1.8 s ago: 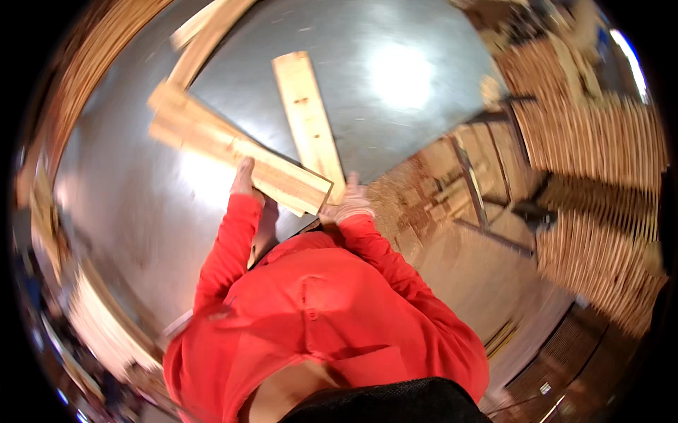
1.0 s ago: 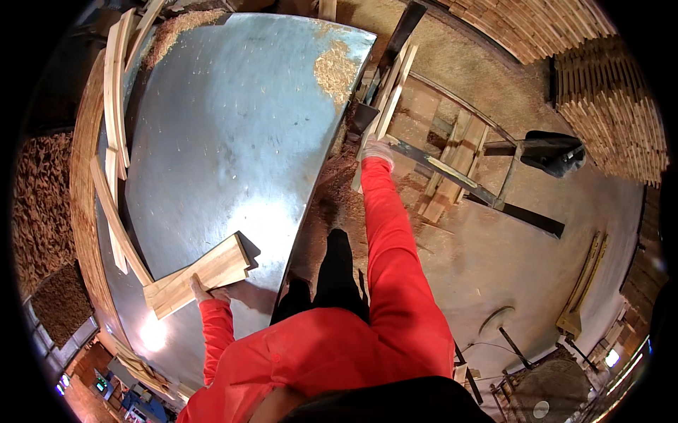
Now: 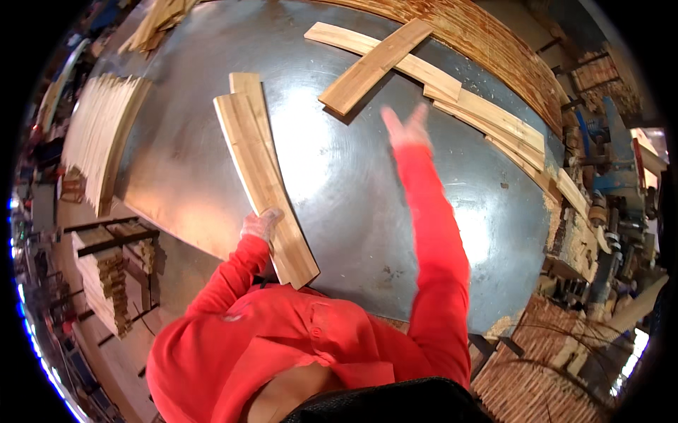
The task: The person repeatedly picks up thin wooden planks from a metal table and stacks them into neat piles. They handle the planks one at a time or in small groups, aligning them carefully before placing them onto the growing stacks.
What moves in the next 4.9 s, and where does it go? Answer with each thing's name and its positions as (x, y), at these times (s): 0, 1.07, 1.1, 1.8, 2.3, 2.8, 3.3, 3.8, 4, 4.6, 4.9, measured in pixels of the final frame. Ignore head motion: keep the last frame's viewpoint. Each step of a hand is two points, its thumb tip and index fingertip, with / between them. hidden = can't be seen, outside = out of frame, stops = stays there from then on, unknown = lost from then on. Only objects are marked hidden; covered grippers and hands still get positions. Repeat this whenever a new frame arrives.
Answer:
bundle of pale wooden planks: (263, 180) (270, 137) (273, 141) (282, 140) (293, 146) (252, 151) (214, 139) (195, 133) (176, 153) (186, 149) (182, 148)
tan wooden plank: (376, 66) (281, 127) (284, 130) hidden hidden hidden hidden hidden hidden hidden hidden
pale wooden plank: (371, 49) (364, 65) (367, 73) (291, 137) hidden hidden hidden hidden hidden hidden hidden
pale wooden plank: (487, 116) (487, 116) (487, 116) (418, 107) (293, 121) hidden hidden hidden hidden hidden hidden
pale wooden plank: hidden (464, 125) (464, 125) (464, 125) (385, 104) (269, 137) (209, 118) hidden hidden hidden hidden
wood-grained plank: hidden hidden hidden (249, 90) (249, 90) (249, 90) (249, 90) (249, 90) (249, 90) (249, 90) (223, 92)
pale streaked plank: hidden hidden hidden (523, 141) (523, 141) (523, 141) (323, 38) (325, 86) (344, 113) (142, 26) hidden
left hand: (275, 211)/(273, 212) (272, 156)/(268, 154) (275, 155)/(269, 154) (289, 162)/(262, 139) (305, 171)/(260, 142) (254, 175)/(221, 149) (206, 192)/(176, 173) (193, 198)/(162, 174) (173, 205)/(146, 180) (186, 208)/(159, 181) (181, 208)/(156, 182)
right hand: (385, 111)/(428, 108) (405, 116)/(416, 109) (404, 126)/(413, 125) (393, 157)/(423, 150) (351, 164)/(387, 134) (269, 186)/(282, 148) (335, 67)/(359, 40) (340, 100)/(325, 112) (348, 146)/(327, 151) (169, 17)/outside (223, 158)/(238, 117)

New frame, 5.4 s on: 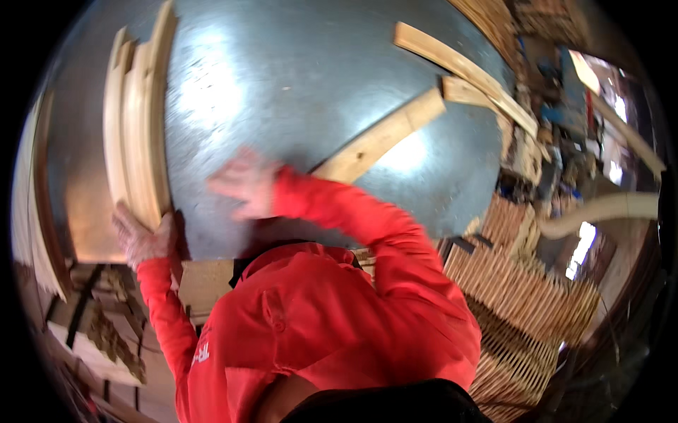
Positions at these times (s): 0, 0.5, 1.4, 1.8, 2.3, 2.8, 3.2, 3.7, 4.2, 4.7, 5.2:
bundle of pale wooden planks: (138, 132) (143, 122) (143, 122) (143, 122) (143, 122) (143, 122) (143, 122) (143, 122) (143, 122) (143, 171) (166, 151)
tan wooden plank: (381, 137) (365, 80) hidden hidden hidden hidden hidden hidden hidden hidden hidden
small bunch of wooden planks: (456, 63) (456, 63) (415, 110) (460, 41) (369, 107) (341, 132) (333, 138) (325, 134) (266, 125) (195, 142) (181, 149)
pale wooden plank: hidden hidden (478, 78) (450, 80) (412, 125) (377, 114) (365, 131) hidden hidden hidden hidden
pale knotty plank: hidden hidden (401, 57) (401, 57) (401, 57) (401, 57) (401, 57) (401, 57) (281, 87) (232, 118) hidden
left hand: (163, 215)/(116, 201) (261, 178)/(222, 129) (391, 153)/(386, 145) (433, 37)/(429, 35) (370, 128)/(356, 126) (356, 126)/(327, 130) (347, 121)/(322, 131) (342, 154)/(294, 134) (285, 172)/(247, 152) (117, 183)/(114, 174) (112, 144)/(119, 129)
right hand: (241, 219)/(211, 181) (355, 131)/(349, 85) (484, 85)/(483, 100) (453, 80)/(457, 81) (421, 128)/(419, 119) (375, 111)/(380, 108) (355, 193)/(362, 156) (326, 130)/(340, 106) (301, 192)/(303, 154) (208, 210)/(220, 153) (161, 105)/(222, 52)

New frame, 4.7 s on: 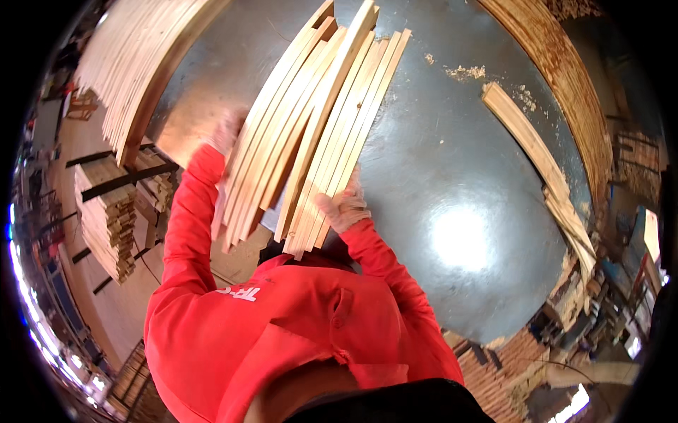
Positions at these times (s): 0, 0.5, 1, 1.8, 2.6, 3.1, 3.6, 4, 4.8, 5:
bundle of pale wooden planks: (275, 127) (305, 124) (325, 94) (303, 121) stops
pale wooden plank: (524, 137) (524, 137) (480, 99) (547, 189) (527, 187) (415, 170) (386, 210) (359, 103) hidden hidden
tan wooden plank: (570, 227) (570, 227) (570, 227) (522, 270) (522, 208) hidden hidden hidden hidden hidden
pale knotty plank: hidden hidden hidden hidden (577, 266) (536, 223) (450, 157) (431, 158) (399, 166) (402, 183)
left hand: (251, 117)/(250, 109) (267, 85)/(275, 78) (352, 225)/(367, 201) (535, 200)/(549, 176) (539, 224)/(544, 193) (423, 210)/(424, 201) (419, 195)/(417, 192) (341, 170)/(339, 142) (342, 213)/(330, 182) (323, 214)/(310, 175)
right hand: (318, 197)/(351, 160) (330, 88)/(402, 82) (483, 104)/(512, 85) (567, 280)/(559, 272) (549, 224)/(549, 212) (503, 244)/(502, 239) (407, 243)/(445, 218) (370, 232)/(383, 198) (335, 250)/(360, 212) (374, 243)/(394, 219)

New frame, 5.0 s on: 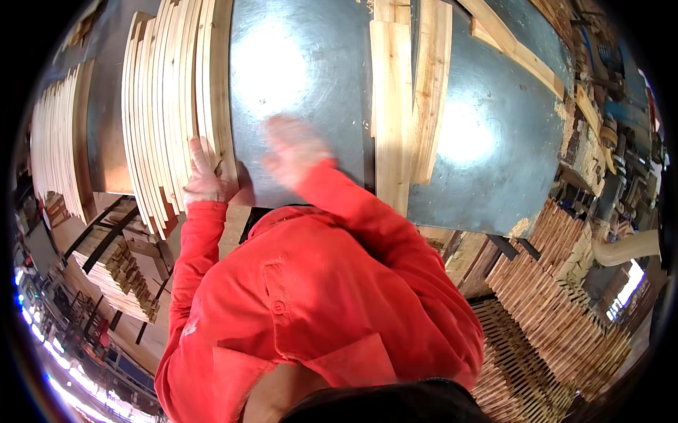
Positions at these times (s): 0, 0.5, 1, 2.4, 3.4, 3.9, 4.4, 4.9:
pale wooden plank: (392, 116) (296, 84) (226, 75) hidden hidden hidden hidden hidden
pale knotty plank: (392, 13) (392, 13) (395, 52) hidden hidden hidden hidden hidden
wood-grained plank: (430, 90) (430, 90) (430, 90) (249, 42) hidden hidden hidden hidden
golden plank with end knot: (489, 23) (489, 23) (489, 23) (489, 23) outside (338, 44) (259, 42) (255, 59)
pale knotty plank: hidden hidden hidden hidden (495, 17) (540, 76) stops
golden plank with dark crack: hidden hidden hidden hidden (576, 88) (576, 88) (504, 66) (452, 43)
left hand: (224, 163)/(190, 138) (224, 156)/(189, 137) (261, 151)/(228, 115) (246, 127)/(198, 105) (376, 12)/outside (298, 113)/(290, 110) (256, 132)/(222, 106) (411, 113)/(409, 84)
right hand: (275, 161)/(287, 127) (291, 131)/(306, 100) (368, 92)/(405, 75) (265, 161)/(269, 154) (499, 25)/(512, 31) (483, 103)/(497, 105) (506, 63)/(515, 68) (459, 46)/(472, 43)

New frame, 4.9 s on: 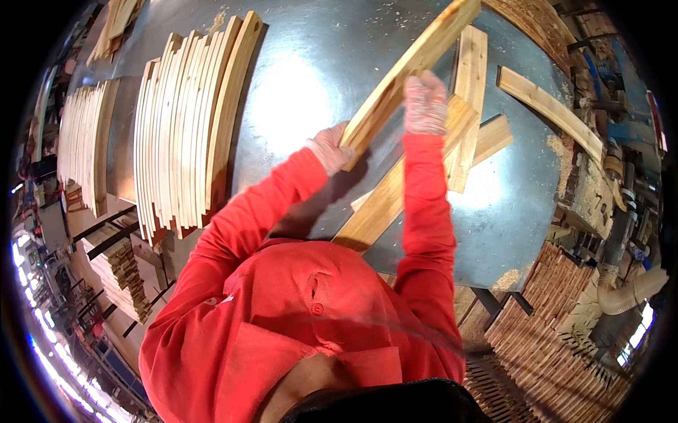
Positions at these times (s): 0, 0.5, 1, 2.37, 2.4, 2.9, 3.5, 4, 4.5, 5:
pale knotty plank: (468, 100) (468, 100) (468, 100) (374, 67) (361, 68) (264, 136) (202, 125) hidden hidden hidden
orange-brown plank: (394, 190) (394, 190) (394, 190) (394, 190) (352, 116) (224, 132) (128, 237) (115, 276) (113, 285) hidden
golden plank with dark crack: (408, 79) (411, 124) (407, 108) hidden hidden outside stops
left hand: (357, 155)/(358, 126) (307, 188)/(335, 166) (290, 116)/(308, 132) (312, 140)/(310, 137) (319, 137)/(314, 135) (214, 154)/(199, 145) (118, 244)/(120, 238) (117, 283)/(117, 282) (120, 290)/(123, 293) (90, 255)/(88, 243)
right hand: (407, 81)/(426, 76) (484, 113)/(514, 87) (412, 206)/(435, 196) (403, 126)/(438, 110) (390, 130)/(425, 115) (282, 142)/(297, 134) (253, 123)/(268, 121) (166, 141)/(180, 125) (140, 167)/(149, 149) (199, 197)/(215, 186)

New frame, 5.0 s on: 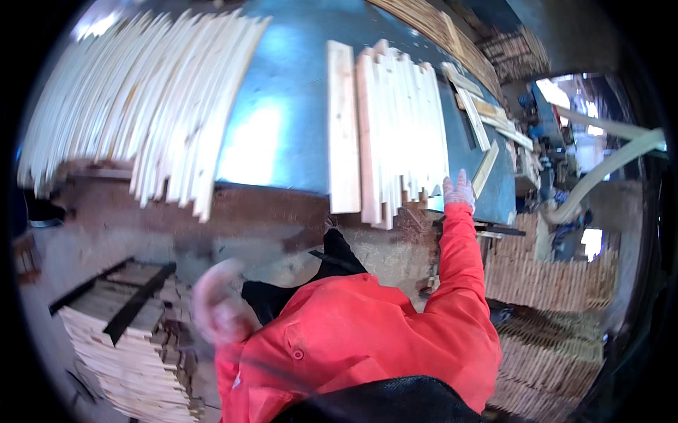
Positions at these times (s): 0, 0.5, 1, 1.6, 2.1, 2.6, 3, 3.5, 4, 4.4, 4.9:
bundle of pale wooden planks: (400, 132) (383, 136) (385, 127) (479, 25) (381, 101) (347, 114) (303, 110) (239, 100) (164, 108) (160, 110) (170, 110)
left hand: (219, 300)/(210, 271) (333, 119)/(307, 118) (333, 72)/(340, 83) outside (349, 103)/(328, 91) (307, 115)/(282, 119) (244, 111)/(217, 123) (167, 110)/(149, 123) (94, 113)/(85, 119) (76, 204)/(66, 222) (90, 178)/(92, 198)
right hand: (447, 180)/(465, 171) (434, 117)/(428, 116) (432, 96)/(415, 93) (504, 60)/(492, 50) (421, 109)/(419, 105) (386, 134)/(390, 120) (344, 142)/(352, 121) (283, 131)/(292, 116) (190, 116)/(201, 100) (185, 10)/(185, 8) (169, 3)/outside

